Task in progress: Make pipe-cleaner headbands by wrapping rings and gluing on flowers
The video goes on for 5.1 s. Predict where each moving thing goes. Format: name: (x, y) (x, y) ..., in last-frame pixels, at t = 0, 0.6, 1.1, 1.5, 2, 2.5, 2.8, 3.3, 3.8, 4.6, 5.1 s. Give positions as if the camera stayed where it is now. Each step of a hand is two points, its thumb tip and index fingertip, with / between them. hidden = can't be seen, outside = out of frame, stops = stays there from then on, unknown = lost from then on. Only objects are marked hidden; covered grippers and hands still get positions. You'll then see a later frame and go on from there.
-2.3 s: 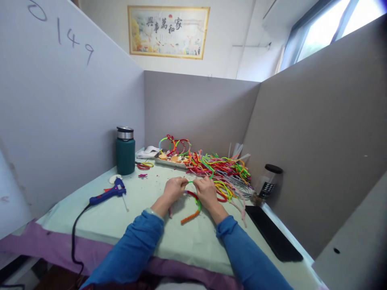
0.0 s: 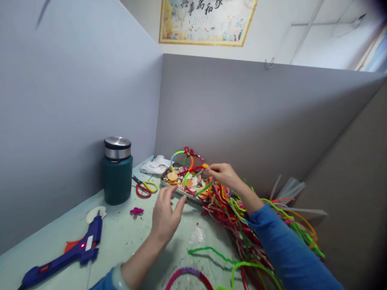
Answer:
red, pink and green headband with orange flower: (203, 176) (183, 210) (186, 210) (184, 211) (183, 212) (185, 216) (192, 221) (191, 276) outside stops
small blue flower: hidden hidden hidden hidden hidden (207, 177) (207, 183) (199, 228) (190, 282) outside outside
left hand: (185, 198)/(180, 188) (177, 192)/(173, 205) (178, 194)/(173, 207) (177, 193)/(174, 206) (179, 195)/(176, 208) (184, 201)/(182, 213) (191, 209)/(193, 213) (188, 278)/(189, 280) (193, 286)/(190, 281) outside outside
right hand: (206, 170)/(206, 176) (207, 175)/(206, 175) (206, 177)/(205, 178) (203, 174)/(203, 176) (203, 175)/(203, 177) (208, 177)/(208, 179) (208, 186)/(210, 189) (204, 232)/(203, 234) outside outside outside

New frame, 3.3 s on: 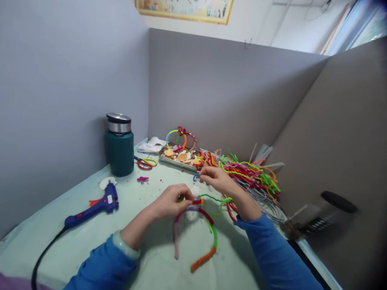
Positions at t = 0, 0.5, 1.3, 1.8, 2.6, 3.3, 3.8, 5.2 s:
red, pink and green headband with orange flower: (193, 201) (191, 257) stops
small blue flower: (196, 176) (193, 203) (199, 215) (198, 213) (197, 207) (198, 202) (202, 206) (190, 205)
left hand: (191, 202)/(192, 204) (195, 203)/(193, 204) (198, 212)/(196, 213) (195, 217)/(196, 215) (200, 215)/(193, 214) (197, 211)/(192, 211) (200, 213)/(194, 219) (192, 205)/(188, 204)
right hand: (200, 178)/(199, 180) (196, 206)/(196, 211) (202, 220)/(199, 219) (196, 220)/(200, 224) (200, 208)/(199, 208) (204, 204)/(202, 201) (207, 201)/(206, 200) (192, 209)/(193, 214)

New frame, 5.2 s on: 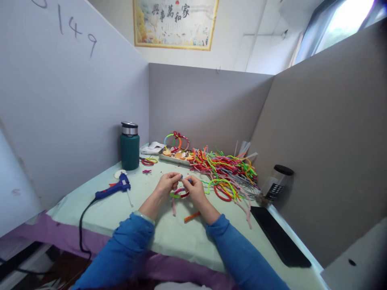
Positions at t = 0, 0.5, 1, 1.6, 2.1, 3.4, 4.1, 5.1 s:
small blue flower: (182, 177) (184, 180) (186, 180) (190, 174) (186, 177) (180, 182) (180, 183) (185, 181)
left hand: (183, 176)/(181, 178) (182, 181)/(185, 180) (183, 181)/(184, 183) (175, 175)/(176, 170) (165, 169)/(165, 167) (154, 172)/(157, 166) (161, 170)/(160, 168) (183, 183)/(184, 185)
right hand: (184, 179)/(185, 184) (187, 183)/(187, 185) (189, 180)/(189, 183) (192, 175)/(194, 181) (188, 178)/(189, 183) (183, 183)/(185, 188) (184, 184)/(185, 189) (188, 182)/(188, 184)

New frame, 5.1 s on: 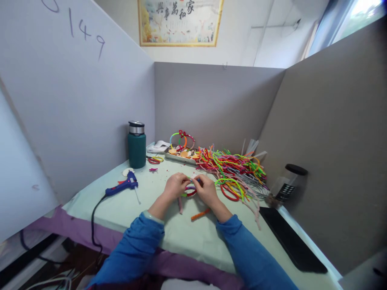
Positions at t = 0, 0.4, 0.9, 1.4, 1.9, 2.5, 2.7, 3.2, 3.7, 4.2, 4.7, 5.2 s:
left hand: (189, 182)/(190, 184) (191, 176)/(191, 178) (190, 183)/(191, 184) (191, 175)/(191, 177) (189, 181)/(191, 180) (191, 177)/(191, 178) (192, 177)/(192, 177) (191, 181)/(192, 183) (193, 178)/(193, 180) (191, 175)/(190, 175) stops
right hand: (195, 180)/(194, 183) (192, 178)/(194, 185) (193, 183)/(192, 185) (192, 179)/(193, 186) (195, 183)/(193, 186) (195, 179)/(196, 182) (194, 179)/(196, 181) (195, 181)/(194, 185) (195, 180)/(197, 182) (196, 176)/(195, 175) (193, 179)/(195, 182) (193, 176)/(194, 179)

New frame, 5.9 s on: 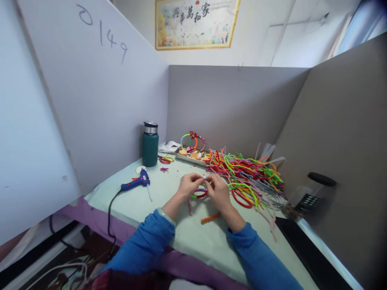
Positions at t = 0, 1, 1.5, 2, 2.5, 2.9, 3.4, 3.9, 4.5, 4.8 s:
red, pink and green headband with orange flower: (198, 194) (198, 194) (198, 194) (198, 194) (198, 194) (198, 194) (198, 194) (195, 192) (195, 180) (195, 180)
small blue flower: (204, 180) (201, 178) (155, 166) (143, 166) (143, 166) (142, 166) (167, 158) (200, 172) (208, 164) (200, 167)
left hand: (204, 180)/(203, 181) (190, 178)/(191, 174) (149, 186)/(153, 185) (131, 184)/(135, 178) (125, 187)/(134, 177) (126, 187)/(133, 177) (139, 182)/(142, 175) (192, 193)/(193, 195) (191, 176)/(193, 177) (190, 173)/(193, 174)
right hand: (206, 181)/(205, 182) (201, 179)/(203, 180) (157, 166)/(157, 167) (146, 165)/(145, 167) (145, 165)/(145, 167) (145, 165)/(145, 167) (167, 157)/(170, 160) (202, 172)/(203, 175) (210, 163)/(209, 165) (202, 166)/(201, 168)

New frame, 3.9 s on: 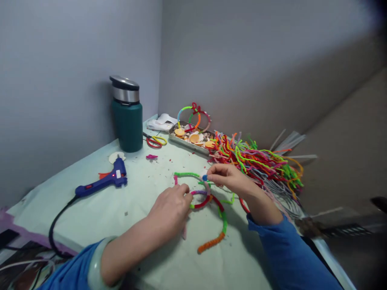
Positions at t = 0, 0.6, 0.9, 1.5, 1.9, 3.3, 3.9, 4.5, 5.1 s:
red, pink and green headband with orange flower: (192, 190) (194, 177) (193, 177) (188, 177) (187, 176) (185, 170) (179, 168) (180, 168) (183, 168)
small blue flower: (205, 177) (221, 169) (207, 171) (200, 175) (198, 176) (178, 153) hidden hidden hidden
left hand: (189, 206)/(190, 208) (189, 183)/(192, 183) (189, 179)/(193, 178) (189, 177)/(194, 176) (189, 177)/(193, 177) (177, 155)/(182, 151) (168, 152)/(173, 147) stops
right hand: (207, 178)/(208, 181) (224, 169)/(222, 170) (210, 172)/(207, 173) (203, 175)/(202, 177) (203, 175)/(202, 179) (196, 158)/(194, 165) (190, 166)/(191, 166) (192, 161)/(193, 167) (190, 163)/(191, 170)

